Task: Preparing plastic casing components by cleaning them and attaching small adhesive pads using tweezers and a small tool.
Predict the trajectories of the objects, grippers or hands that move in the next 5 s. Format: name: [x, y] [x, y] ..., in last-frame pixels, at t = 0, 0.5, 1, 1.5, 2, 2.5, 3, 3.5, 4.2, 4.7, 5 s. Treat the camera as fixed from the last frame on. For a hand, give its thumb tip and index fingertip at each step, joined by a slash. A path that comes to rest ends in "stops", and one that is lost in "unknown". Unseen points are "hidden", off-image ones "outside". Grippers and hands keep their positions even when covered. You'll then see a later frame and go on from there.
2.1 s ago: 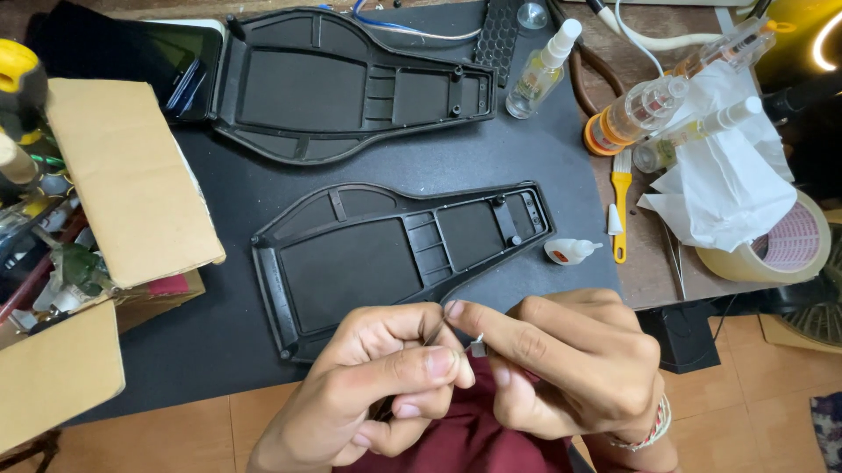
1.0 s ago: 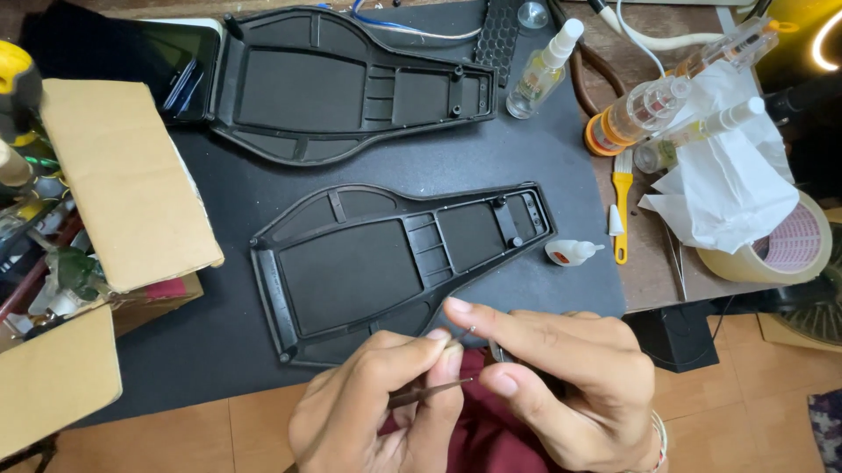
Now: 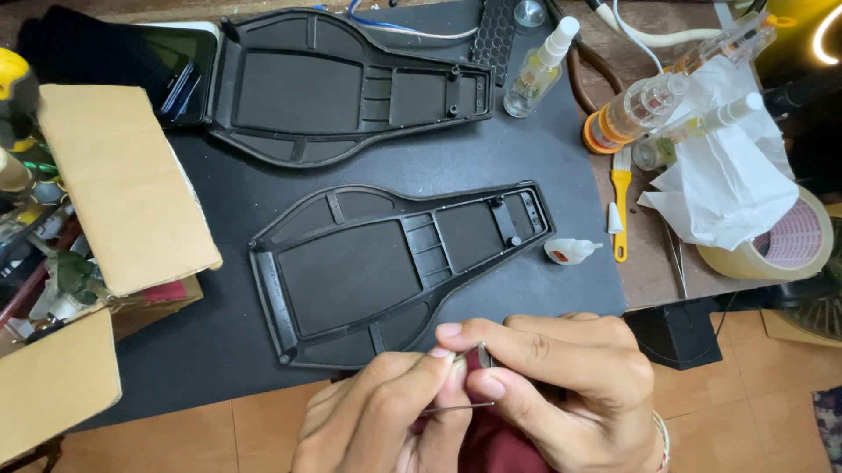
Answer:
metal tweezers: [421, 413] [427, 411] [430, 413] [432, 405] [422, 389] [384, 332] [406, 267] [500, 177] [476, 36] [468, 38] [471, 51]
cream utility knife: [493, 363] [545, 354] [494, 361] [492, 349] [484, 331] [493, 275] [524, 251] [623, 95] outside outside outside
left hand: [441, 349]/[447, 361] [451, 344]/[449, 346] [436, 345]/[450, 357] [449, 340]/[451, 348] [433, 329]/[444, 333] [420, 281]/[416, 281] [460, 245]/[462, 264] [559, 83]/[567, 162] outside/[557, 17] outside/[536, 41] outside/[536, 53]
right hand: [478, 372]/[450, 327] [502, 330]/[496, 296] [481, 372]/[451, 322] [484, 349]/[459, 311] [480, 332]/[451, 292] [479, 278]/[444, 249] [496, 267]/[470, 209] [606, 104]/[550, 39] outside outside outside

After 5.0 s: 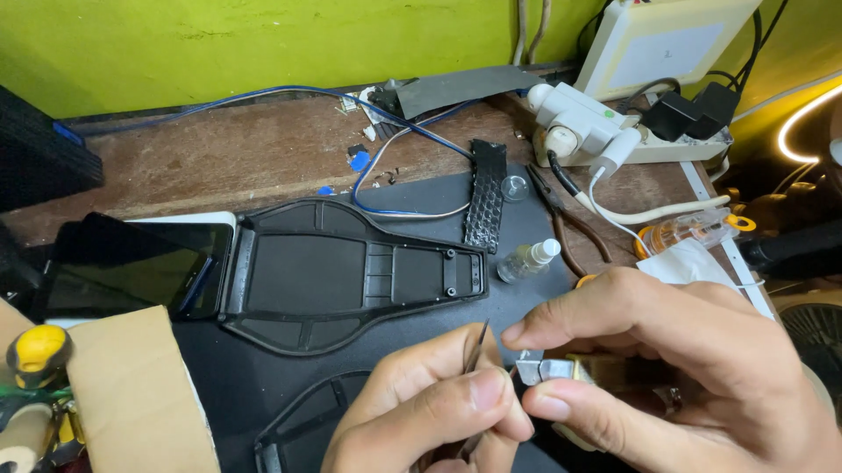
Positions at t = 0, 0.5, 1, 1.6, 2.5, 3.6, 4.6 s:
metal tweezers: [457, 436] [452, 439] [451, 442] [456, 442] [452, 435] [445, 425] [432, 416]
cream utility knife: [595, 373] [573, 373] [590, 378] [596, 380] [588, 372] [605, 349] [582, 362]
left hand: [498, 382]/[515, 426] [493, 384]/[513, 425] [491, 389]/[508, 432] [498, 396]/[510, 435] [492, 382]/[506, 421] [489, 371]/[493, 403] [501, 370]/[475, 409]
right hand: [535, 404]/[522, 343] [524, 390]/[518, 347] [536, 411]/[530, 352] [543, 410]/[534, 364] [532, 396]/[538, 363] [548, 371]/[516, 322] [538, 374]/[518, 341]

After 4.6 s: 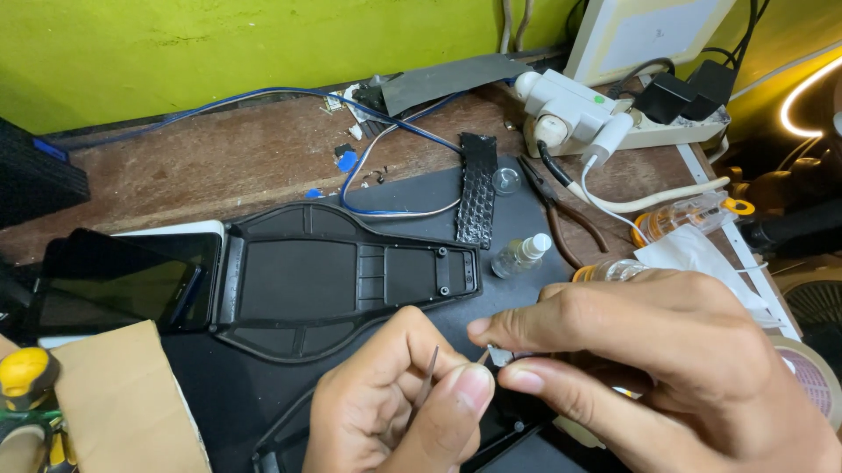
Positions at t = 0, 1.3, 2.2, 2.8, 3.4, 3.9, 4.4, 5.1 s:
metal tweezers: [412, 423] [412, 416] [439, 421] [437, 415] [436, 415] [433, 419] [426, 439] [423, 442]
cream utility knife: [559, 364] [534, 347] [530, 305] [521, 342] [547, 325] [520, 340] [527, 345] [517, 352]
left hand: [481, 372]/[457, 413] [454, 338]/[459, 389] [447, 348]/[441, 369] [436, 346]/[439, 370] [434, 340]/[437, 380] [433, 342]/[437, 369] [446, 353]/[444, 371] [440, 358]/[438, 372]
right hand: [512, 379]/[494, 343] [491, 350]/[433, 284] [500, 307]/[451, 261] [479, 349]/[417, 293] [507, 333]/[458, 298] [480, 347]/[413, 296] [490, 348]/[422, 309] [482, 361]/[416, 319]

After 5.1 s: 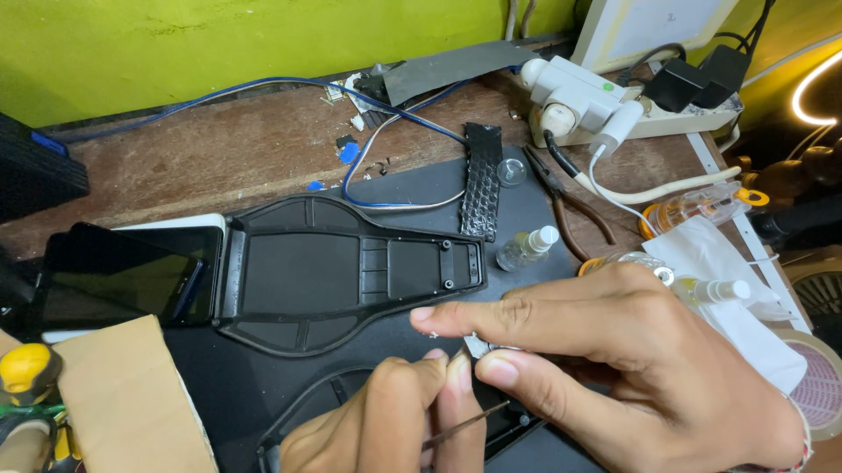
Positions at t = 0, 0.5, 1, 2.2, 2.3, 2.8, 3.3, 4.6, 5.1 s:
metal tweezers: [428, 444] [429, 437] [424, 429] [418, 437] [415, 437] [409, 428] [400, 409] [411, 398] [413, 382]
cream utility knife: [526, 353] [519, 349] hidden [487, 342] [490, 337] [573, 316] [570, 311] [613, 295] [597, 242]
left hand: [445, 358]/[443, 372] [442, 350]/[444, 371] [443, 353]/[439, 382] [453, 351]/[446, 398] [451, 351]/[446, 397] [440, 349]/[444, 393] [461, 338]/[444, 391] [473, 341]/[486, 372] [450, 312]/[460, 315]
right hand: [490, 363]/[420, 319] [474, 349]/[420, 324] [488, 351]/[443, 311] [495, 350]/[442, 319] [496, 342]/[442, 305] [501, 358]/[469, 299] [482, 306]/[447, 281] [504, 314]/[490, 313] [612, 248]/[535, 250]

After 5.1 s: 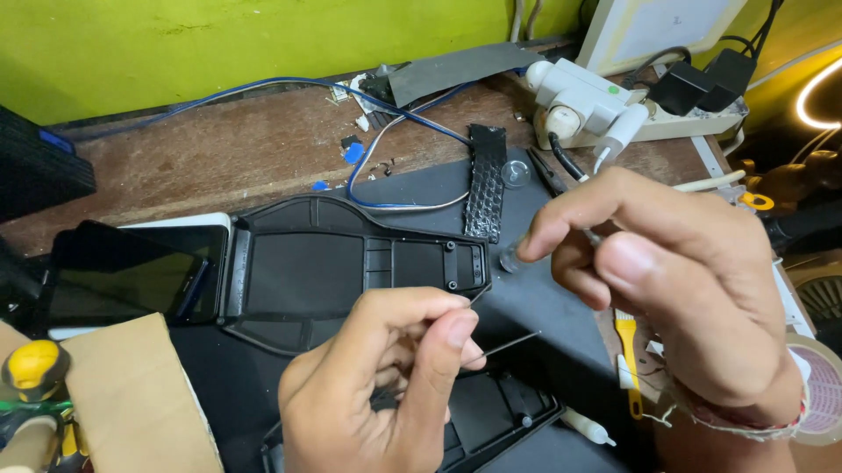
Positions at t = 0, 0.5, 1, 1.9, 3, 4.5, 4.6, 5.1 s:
metal tweezers: [414, 381] [416, 402] [402, 412] [415, 396] [412, 385] [408, 404] [403, 408] [393, 412]
cream utility knife: [599, 244] [556, 339] [547, 352] [525, 338] [543, 321] [575, 329] [581, 334] [576, 277]
left hand: [452, 313]/[461, 316] [463, 332]/[492, 345] [460, 342]/[484, 355] [451, 334]/[462, 339] [456, 319]/[455, 346] [475, 352]/[460, 399] [472, 337]/[455, 397] [463, 329]/[451, 381]
right hand: [614, 250]/[537, 252] [553, 339]/[454, 298] [542, 362]/[459, 304] [519, 341]/[448, 279] [522, 326]/[460, 263] [516, 362]/[488, 301] [488, 355]/[488, 323] [511, 271]/[497, 295]

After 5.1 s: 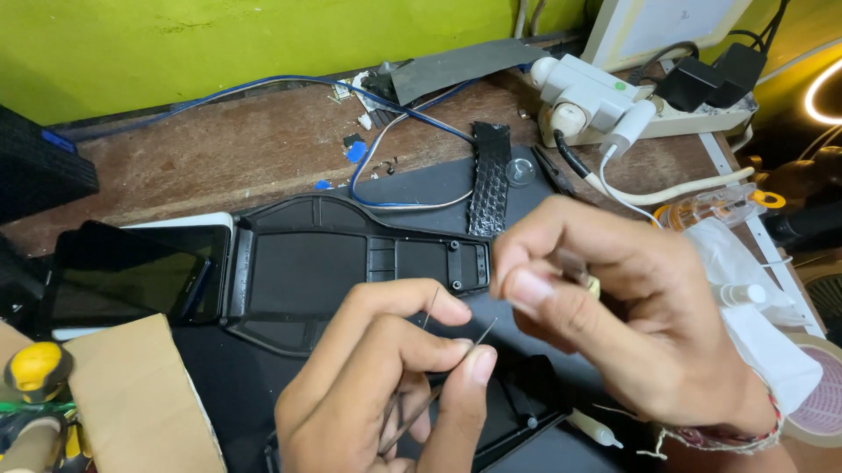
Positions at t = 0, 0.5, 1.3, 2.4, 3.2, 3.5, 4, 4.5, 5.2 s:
metal tweezers: [401, 420] [414, 357] [410, 339] [479, 388] outside [670, 416] [669, 406] [755, 436] [664, 472]
cream utility knife: [589, 282] [570, 280] [588, 265] [529, 339] [588, 402] stops
black plastic casing: [413, 439] [413, 439] [413, 439] [413, 439] [413, 439] [413, 439] [408, 432] [409, 444] [440, 451]
left hand: [473, 335]/[461, 388] [446, 303]/[464, 304] [444, 299]/[449, 295] [480, 387]/[474, 397] outside/[508, 465] outside/[492, 429] [501, 463]/[473, 388] [463, 435]/[435, 369] [438, 454]/[414, 412]
right hand: [523, 276]/[507, 300] [482, 272]/[481, 294] [515, 210]/[497, 245] [534, 347]/[537, 347] outside [669, 432]/[690, 406] [686, 408]/[673, 385] [787, 433]/[759, 421] outside

